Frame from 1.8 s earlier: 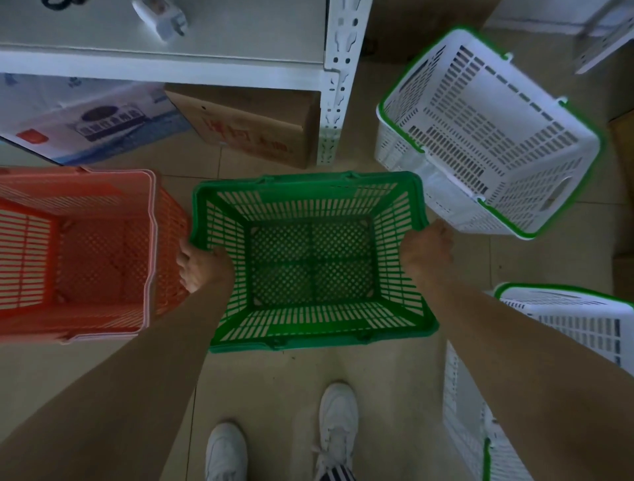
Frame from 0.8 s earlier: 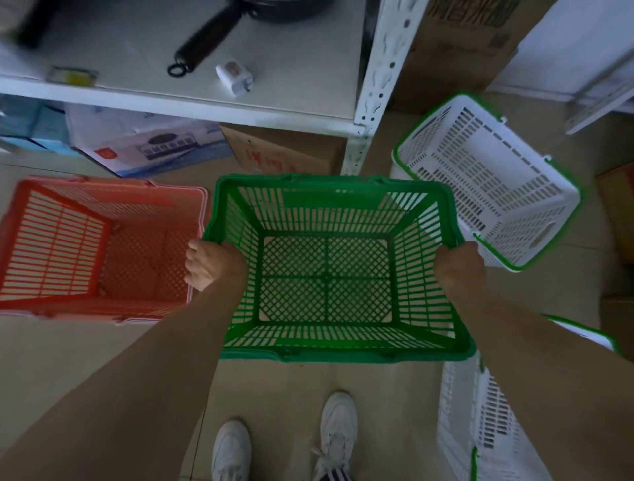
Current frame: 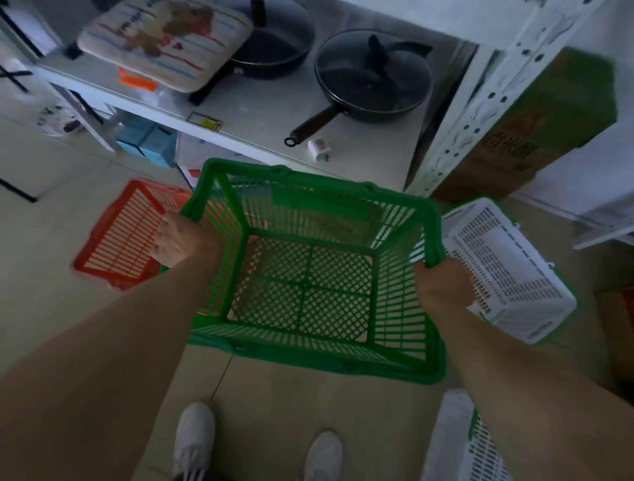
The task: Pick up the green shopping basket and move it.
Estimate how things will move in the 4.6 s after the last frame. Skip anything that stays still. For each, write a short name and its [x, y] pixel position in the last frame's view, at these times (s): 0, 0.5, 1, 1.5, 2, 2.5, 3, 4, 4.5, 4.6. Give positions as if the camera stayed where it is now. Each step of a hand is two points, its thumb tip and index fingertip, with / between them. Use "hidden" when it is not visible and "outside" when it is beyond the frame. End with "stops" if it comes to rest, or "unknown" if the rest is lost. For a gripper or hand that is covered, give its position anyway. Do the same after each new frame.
green shopping basket: [307, 276] [211, 253] [129, 216] [144, 227] [165, 239] [171, 242] [186, 252] [274, 275] [318, 290] [324, 291]
red shopping basket: [134, 236] [134, 236] [134, 236] [134, 236] [134, 236] [134, 236] [224, 280] [283, 289] [318, 297] [323, 298]
left hand: [199, 226]/[173, 227] [90, 210]/[73, 209] [10, 174]/outside [61, 185]/[50, 177] [88, 204]/[83, 197] [106, 210]/[95, 206] [113, 233]/[100, 237] [210, 246]/[196, 244] [257, 254]/[243, 252] [263, 256]/[248, 253]
right hand: [418, 258]/[427, 274] [320, 224]/[332, 240] [235, 196]/[254, 209] [241, 221]/[255, 237] [246, 243]/[258, 257] [251, 251]/[268, 255] [255, 259]/[264, 266] [351, 295]/[357, 303] [396, 314]/[402, 321] [403, 316]/[409, 322]

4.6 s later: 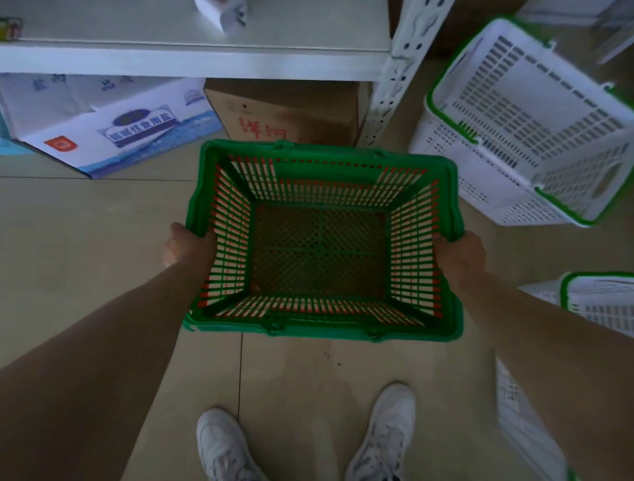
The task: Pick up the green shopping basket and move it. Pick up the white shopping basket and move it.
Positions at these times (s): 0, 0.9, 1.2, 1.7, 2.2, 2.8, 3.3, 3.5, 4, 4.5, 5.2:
green shopping basket: [321, 246] [303, 247] stops
red shopping basket: [321, 250] [465, 310] stops
white shopping basket with green handles: [577, 342] [577, 342] [577, 342] [577, 342] [577, 342] [577, 342] [577, 342] [577, 342] [566, 371] [553, 373] [591, 362]
left hand: [211, 231]/[189, 235] [277, 213]/[253, 181] [367, 220]/[359, 194] [514, 236]/[508, 231] outside/[632, 305] outside [631, 316]/outside outside [622, 300]/[631, 264] [593, 299]/[593, 264] [619, 264]/[614, 223]
right hand: [440, 235]/[448, 238] [471, 222]/[485, 212] [476, 216]/[480, 210] [555, 250]/[549, 250] outside/[630, 338] outside outside outside outside outside outside

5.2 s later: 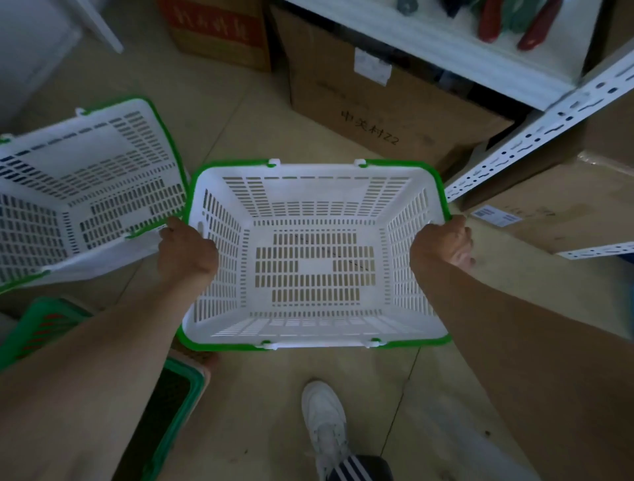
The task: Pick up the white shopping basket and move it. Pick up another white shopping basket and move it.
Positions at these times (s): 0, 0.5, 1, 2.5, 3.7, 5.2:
white shopping basket with green handles: [315, 260] [255, 256] [194, 229] [69, 422] [157, 380] [159, 421]
left hand: [201, 238]/[165, 221] [59, 261]/[23, 258] outside outside outside [22, 316]/[28, 305]
right hand: [444, 229]/[455, 223] [391, 189]/[400, 179] [322, 120]/[334, 95] outside [87, 355]/[85, 326] [91, 246]/[93, 264]

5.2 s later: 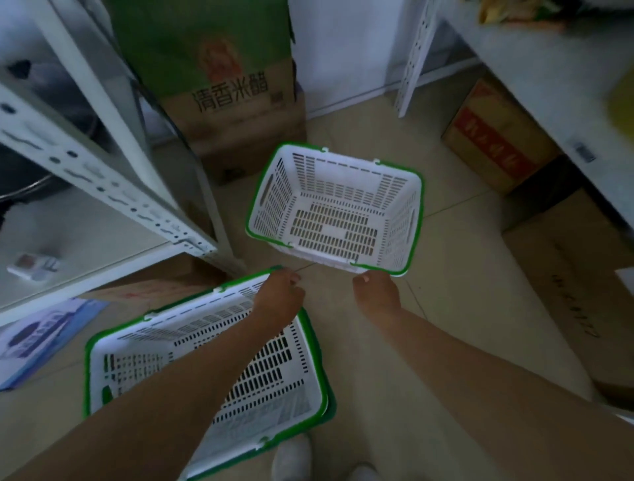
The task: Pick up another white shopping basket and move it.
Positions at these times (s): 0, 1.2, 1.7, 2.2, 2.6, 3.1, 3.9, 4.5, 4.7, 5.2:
white shopping basket with green handles: [335, 213] [336, 215] [335, 220] [352, 204] [381, 193] [396, 187] [317, 260] [174, 318] [130, 347] [124, 395]
left hand: [297, 289]/[297, 280] [277, 182]/[259, 180] unknown
right hand: [362, 278]/[357, 291] [409, 215]/[422, 227] [421, 209]/[422, 225] [450, 190]/[449, 207] [504, 161]/[510, 179] [574, 144]/[569, 170] [530, 172]/[526, 191] [361, 212]/[371, 234] [306, 223]/[328, 243] [254, 271]/[284, 280]

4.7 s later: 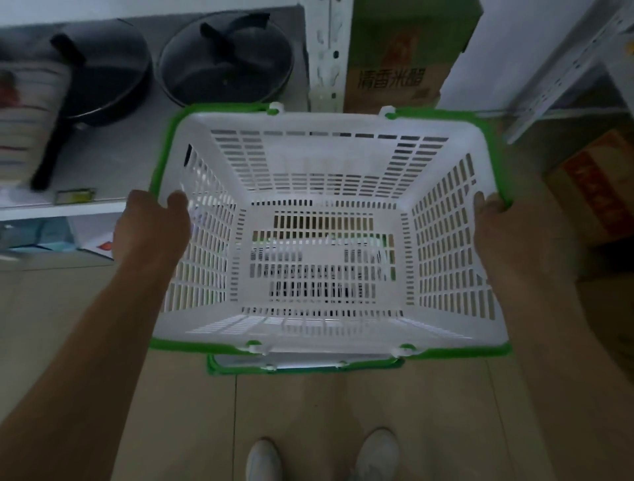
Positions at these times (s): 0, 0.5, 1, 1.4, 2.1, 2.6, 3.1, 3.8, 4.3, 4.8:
green shopping basket: [307, 370] [307, 370] [307, 370] [307, 370] [307, 370] [307, 370] [322, 377] [386, 367] [434, 326] [424, 280]
white shopping basket with green handles: [305, 357] [305, 357] [305, 357] [305, 357] [305, 357] [305, 357] [300, 314] [391, 305] [462, 274] [467, 233]
white shopping basket with green handles: [325, 243] [291, 279] [292, 294] [299, 299] [303, 302] [303, 303] [308, 303] [383, 295] [443, 265] [435, 226]
left hand: [176, 186]/[156, 206] [146, 251]/[134, 267] [176, 288]/[167, 296] [202, 290]/[191, 295] [218, 303]/[199, 297] [223, 326]/[198, 320] [228, 346]/[218, 345] [302, 327]/[298, 323] [361, 280]/[358, 274] [366, 221]/[356, 242]
right hand: [504, 193]/[500, 216] [431, 219]/[437, 237] [401, 240]/[406, 257] [399, 262]/[404, 275] [397, 283]/[409, 286] [392, 303]/[423, 300] [388, 328]/[399, 342] [473, 326]/[485, 338] [536, 296]/[548, 317] [535, 236]/[524, 260]

